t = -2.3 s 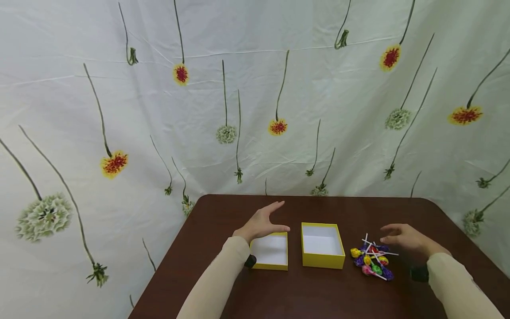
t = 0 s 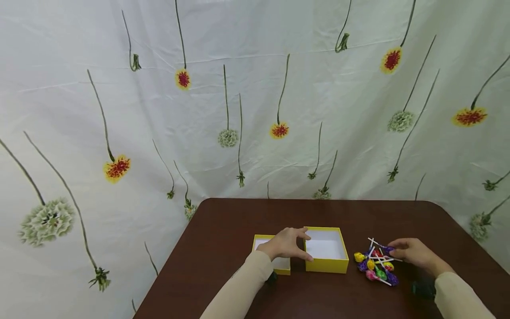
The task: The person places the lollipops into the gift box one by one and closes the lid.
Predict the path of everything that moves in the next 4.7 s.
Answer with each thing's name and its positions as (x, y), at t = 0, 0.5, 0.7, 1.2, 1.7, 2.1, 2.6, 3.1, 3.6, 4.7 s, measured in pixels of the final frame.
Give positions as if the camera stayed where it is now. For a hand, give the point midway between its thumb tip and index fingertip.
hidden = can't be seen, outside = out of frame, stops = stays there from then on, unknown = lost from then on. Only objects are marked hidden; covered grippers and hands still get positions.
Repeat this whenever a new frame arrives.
purple lollipop: (386, 250) (388, 245) (386, 242) (381, 237) (374, 232) (369, 232) (357, 231) (341, 230) (325, 238) (314, 254)
right hand: (376, 248) (379, 247) (377, 241) (372, 231) (364, 226) (357, 224) (343, 225) (328, 228) (313, 236) (301, 253)

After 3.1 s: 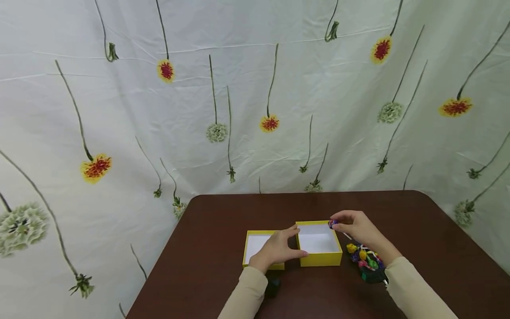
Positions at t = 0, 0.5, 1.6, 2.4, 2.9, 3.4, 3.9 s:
purple lollipop: (333, 224) (318, 233) (307, 248) hidden hidden hidden hidden
right hand: (320, 222) (306, 231) (294, 249) (296, 255) (295, 256) (295, 256) (300, 237)

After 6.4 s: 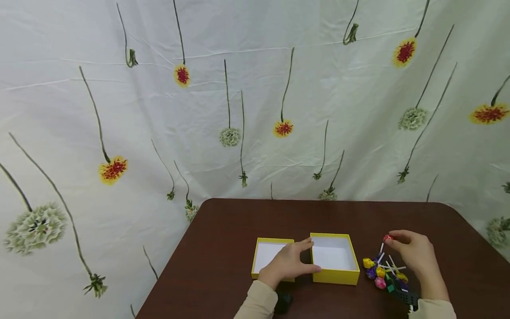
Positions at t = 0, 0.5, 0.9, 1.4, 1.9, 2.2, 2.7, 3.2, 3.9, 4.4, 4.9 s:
red lollipop: (387, 240) (360, 232) (337, 238) (320, 251) (318, 256) (318, 258) (318, 263) stops
right hand: (376, 235) (348, 231) (325, 237) (308, 248) (306, 254) (306, 258) (307, 260) (308, 252) (355, 236) (354, 249) (355, 254)

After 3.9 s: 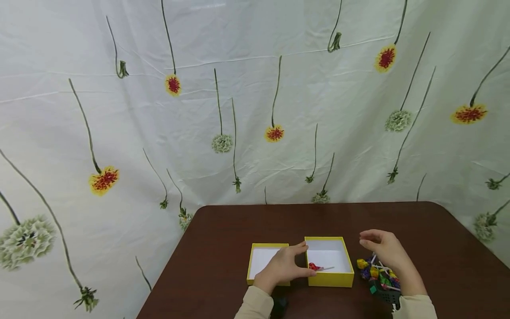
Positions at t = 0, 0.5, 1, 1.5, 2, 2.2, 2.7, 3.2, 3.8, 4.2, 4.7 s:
yellow lollipop: (363, 263) (363, 263) (362, 262) (362, 262) (358, 256) (357, 254) (355, 247) (342, 241) (323, 250) (315, 261) (313, 265)
right hand: (348, 237) (348, 250) (349, 255) (348, 259) (345, 254) (343, 251) (342, 245) (329, 241) (309, 249) (301, 260) (302, 265)

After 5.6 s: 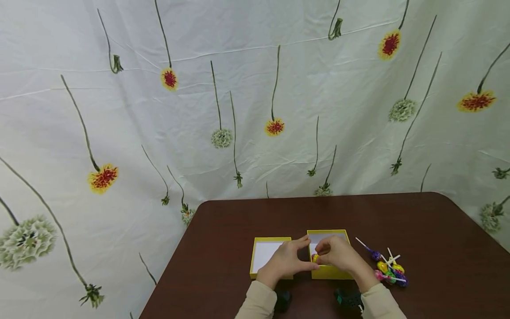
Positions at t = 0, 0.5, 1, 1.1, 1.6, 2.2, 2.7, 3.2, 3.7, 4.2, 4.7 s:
purple lollipop: (375, 254) (375, 254) (375, 254) (375, 254) (373, 253) (372, 251) (372, 245) (371, 237) (369, 234) (364, 232) (359, 230)
right hand: (305, 257) (328, 238) (358, 235) (361, 237) (363, 247) (362, 254) (362, 246) (361, 239) (358, 236) (352, 233) (346, 228)

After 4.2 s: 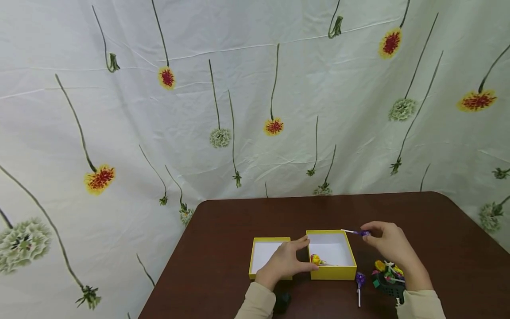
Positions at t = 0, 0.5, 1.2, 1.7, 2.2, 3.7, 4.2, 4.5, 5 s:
purple lollipop: (363, 233) (358, 231) (352, 227) (348, 226) (340, 227) (324, 236) (318, 241) (317, 242) (315, 247)
right hand: (352, 234) (345, 229) (340, 226) (332, 224) (327, 226) (311, 236) (304, 241) stops

